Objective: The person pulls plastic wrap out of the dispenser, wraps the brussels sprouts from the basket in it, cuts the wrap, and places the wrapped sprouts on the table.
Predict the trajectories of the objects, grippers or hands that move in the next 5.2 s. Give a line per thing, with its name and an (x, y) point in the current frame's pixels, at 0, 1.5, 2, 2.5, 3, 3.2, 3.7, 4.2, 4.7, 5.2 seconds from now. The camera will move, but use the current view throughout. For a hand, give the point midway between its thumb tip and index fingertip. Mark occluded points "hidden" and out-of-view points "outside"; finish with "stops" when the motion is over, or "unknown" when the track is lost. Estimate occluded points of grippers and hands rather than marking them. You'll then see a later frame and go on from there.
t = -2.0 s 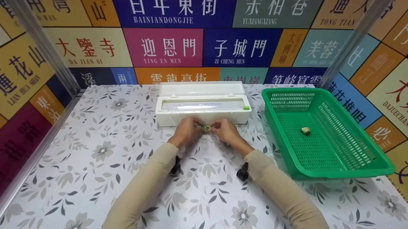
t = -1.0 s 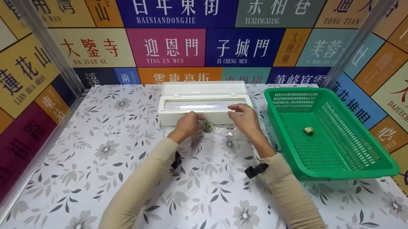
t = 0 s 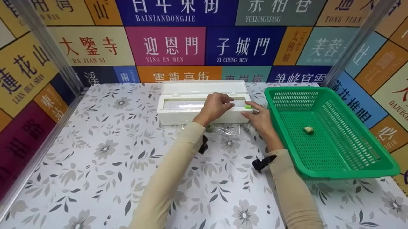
green slide cutter tab: (248, 107) (247, 107) (242, 108) (236, 108) (236, 108) (233, 108) (209, 108) (190, 108) (188, 108) (162, 109)
left hand: (237, 101) (250, 103) (245, 104) (240, 105) (239, 105) (237, 105) (216, 105) (198, 106) (191, 106) (166, 106)

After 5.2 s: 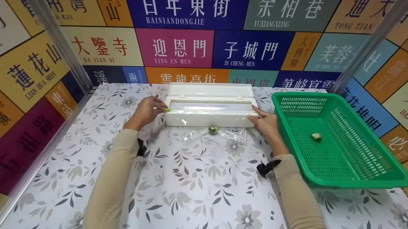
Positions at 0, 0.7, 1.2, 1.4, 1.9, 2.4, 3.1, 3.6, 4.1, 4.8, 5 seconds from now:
green brussels sprout: (213, 130) (213, 130) (213, 130) (213, 130) (213, 130) (213, 130) (212, 133) (213, 136) stops
clear plastic wrap sheet: (214, 132) (214, 132) (214, 132) (214, 132) (214, 130) (214, 130) (214, 134) (216, 137) (216, 141) stops
left hand: (171, 107) (169, 105) (179, 114) (182, 115) (186, 117) (187, 116) (186, 129) (187, 138) (192, 134) (214, 136) (215, 136)
right hand: (255, 108) (254, 108) (254, 106) (254, 107) (253, 110) (254, 108) (253, 122) (254, 134) (250, 132) (221, 134) (220, 136)

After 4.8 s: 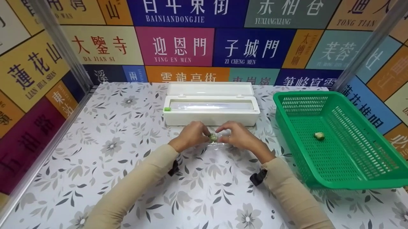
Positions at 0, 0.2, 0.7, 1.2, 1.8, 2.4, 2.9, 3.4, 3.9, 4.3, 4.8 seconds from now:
clear plastic wrap sheet: (214, 141) (215, 139) (213, 135) (214, 135) (213, 134) (213, 133) (213, 133) (214, 132) (218, 137) (217, 136) (215, 129)

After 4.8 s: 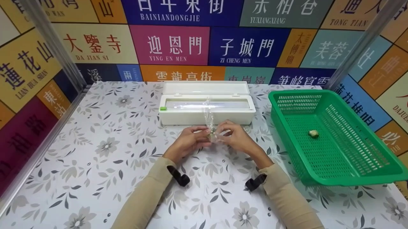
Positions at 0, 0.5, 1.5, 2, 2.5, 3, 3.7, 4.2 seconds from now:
clear plastic wrap sheet: (211, 128) (213, 128) (213, 130) (214, 131) (212, 131) (214, 133) (214, 134) (213, 139)
left hand: (214, 128) (215, 130) (216, 136) (217, 134) (214, 131) (214, 129) (215, 131) (215, 133)

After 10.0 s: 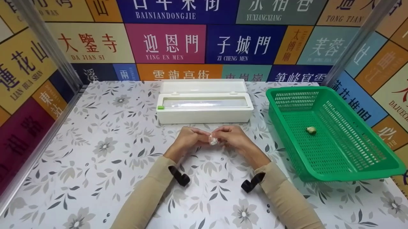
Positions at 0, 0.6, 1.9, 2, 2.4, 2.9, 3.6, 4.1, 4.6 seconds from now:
green brussels sprout: (213, 139) (212, 135) (209, 134) (210, 134) (209, 138) (210, 136) (209, 131) stops
clear plastic wrap sheet: (213, 139) (212, 135) (209, 134) (210, 134) (209, 138) (210, 136) (209, 131) stops
left hand: (215, 134) (213, 130) (213, 131) (213, 131) (211, 131) (211, 130) stops

